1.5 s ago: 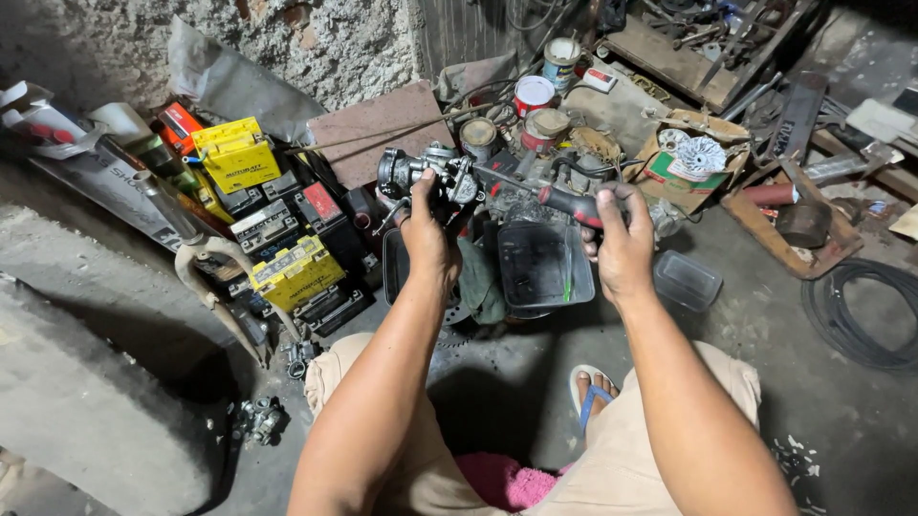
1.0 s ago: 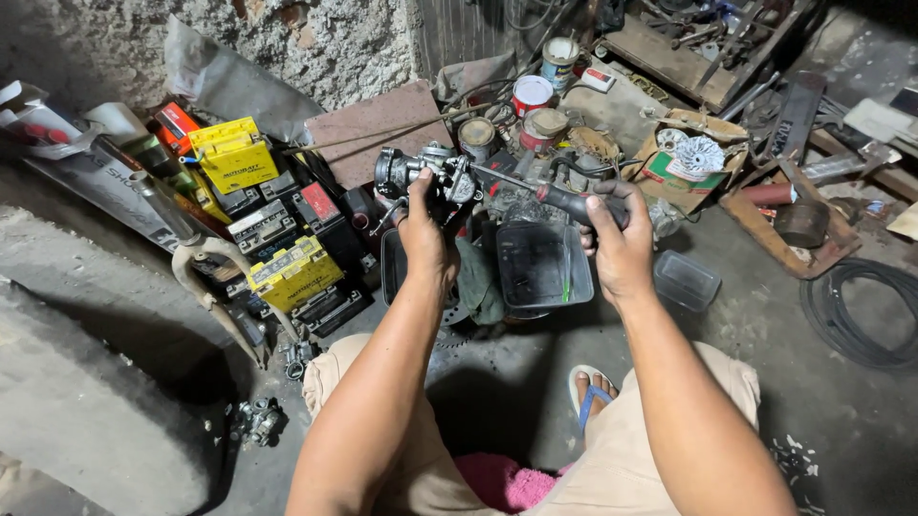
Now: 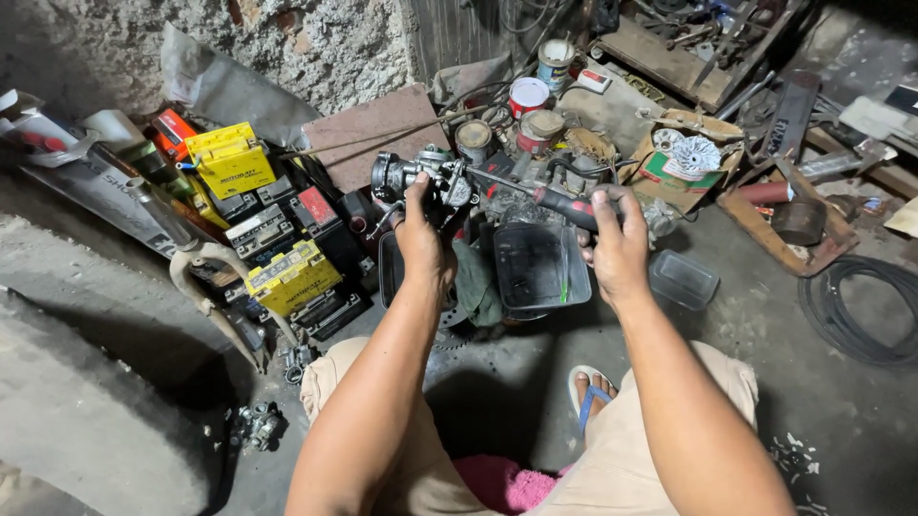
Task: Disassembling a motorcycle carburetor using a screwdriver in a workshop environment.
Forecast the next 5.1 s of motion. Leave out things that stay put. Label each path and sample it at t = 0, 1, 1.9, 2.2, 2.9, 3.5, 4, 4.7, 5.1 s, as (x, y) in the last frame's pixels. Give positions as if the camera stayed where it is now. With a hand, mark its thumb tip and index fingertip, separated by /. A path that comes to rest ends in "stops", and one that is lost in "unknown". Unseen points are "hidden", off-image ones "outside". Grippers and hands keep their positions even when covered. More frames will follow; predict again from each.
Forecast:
right hand: (600, 194)/(595, 194) (599, 195)/(593, 192) (604, 189)/(591, 192) (591, 198)/(592, 191) (577, 202)/(590, 188) (595, 196)/(586, 193) (586, 198)/(592, 189) stops

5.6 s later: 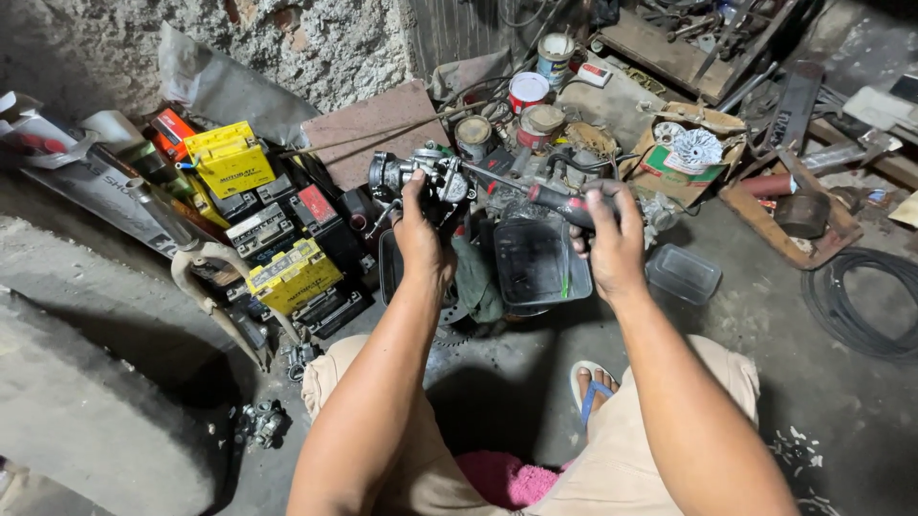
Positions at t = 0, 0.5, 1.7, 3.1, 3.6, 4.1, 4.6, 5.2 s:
right hand: (591, 190)/(587, 189) (584, 195)/(585, 189) (577, 196)/(589, 183) (575, 198)/(590, 181) (598, 187)/(590, 187) (587, 192)/(590, 184) (592, 187)/(586, 185) (574, 199)/(590, 183)

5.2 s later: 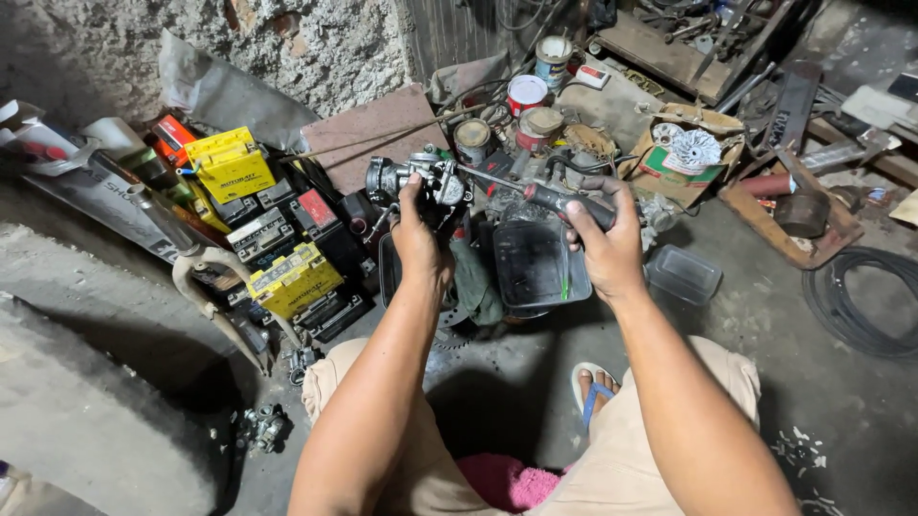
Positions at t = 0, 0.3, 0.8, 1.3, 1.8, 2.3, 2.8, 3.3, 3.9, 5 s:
right hand: (571, 201)/(587, 185) (570, 206)/(587, 185) (599, 185)/(588, 186) (577, 198)/(592, 183) (590, 191)/(585, 190) (574, 202)/(588, 184) (592, 193)/(583, 191) (579, 197)/(586, 183) (588, 195)/(588, 186) (575, 199)/(586, 184)

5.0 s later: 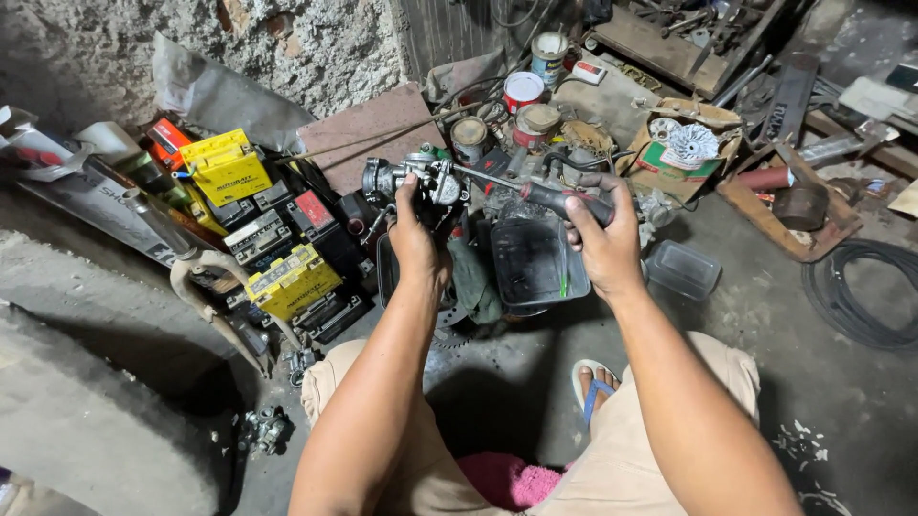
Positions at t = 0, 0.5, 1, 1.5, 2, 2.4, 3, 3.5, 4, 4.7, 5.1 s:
right hand: (570, 196)/(582, 181) (587, 187)/(578, 189) (576, 190)/(581, 184) (574, 192)/(581, 182) (582, 187)/(582, 184) (585, 191)/(581, 186) (590, 190)/(581, 188) (564, 200)/(579, 182) (593, 186)/(578, 189) (579, 194)/(584, 184) (569, 199)/(583, 182)

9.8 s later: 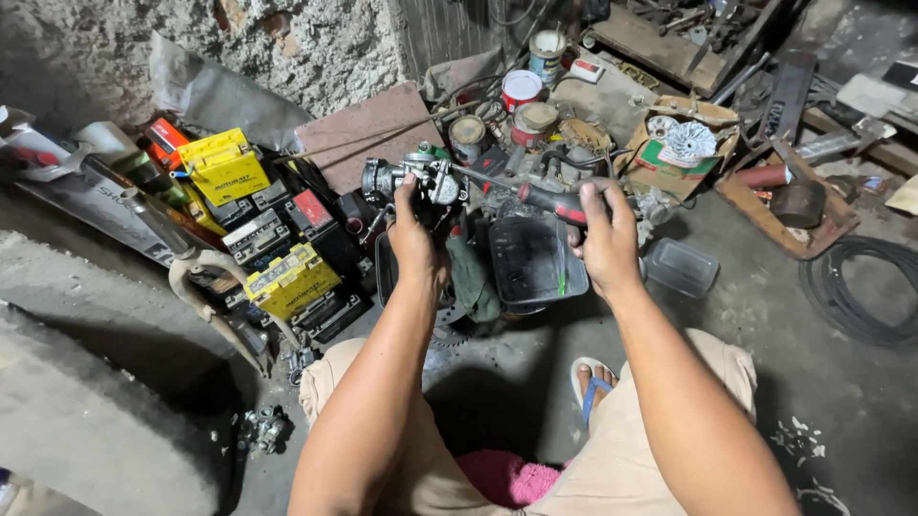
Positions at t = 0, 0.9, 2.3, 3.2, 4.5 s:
right hand: (587, 186)/(579, 189) (582, 189)/(575, 191) (585, 186)/(582, 184) (569, 196)/(583, 182) (579, 190)/(584, 185)

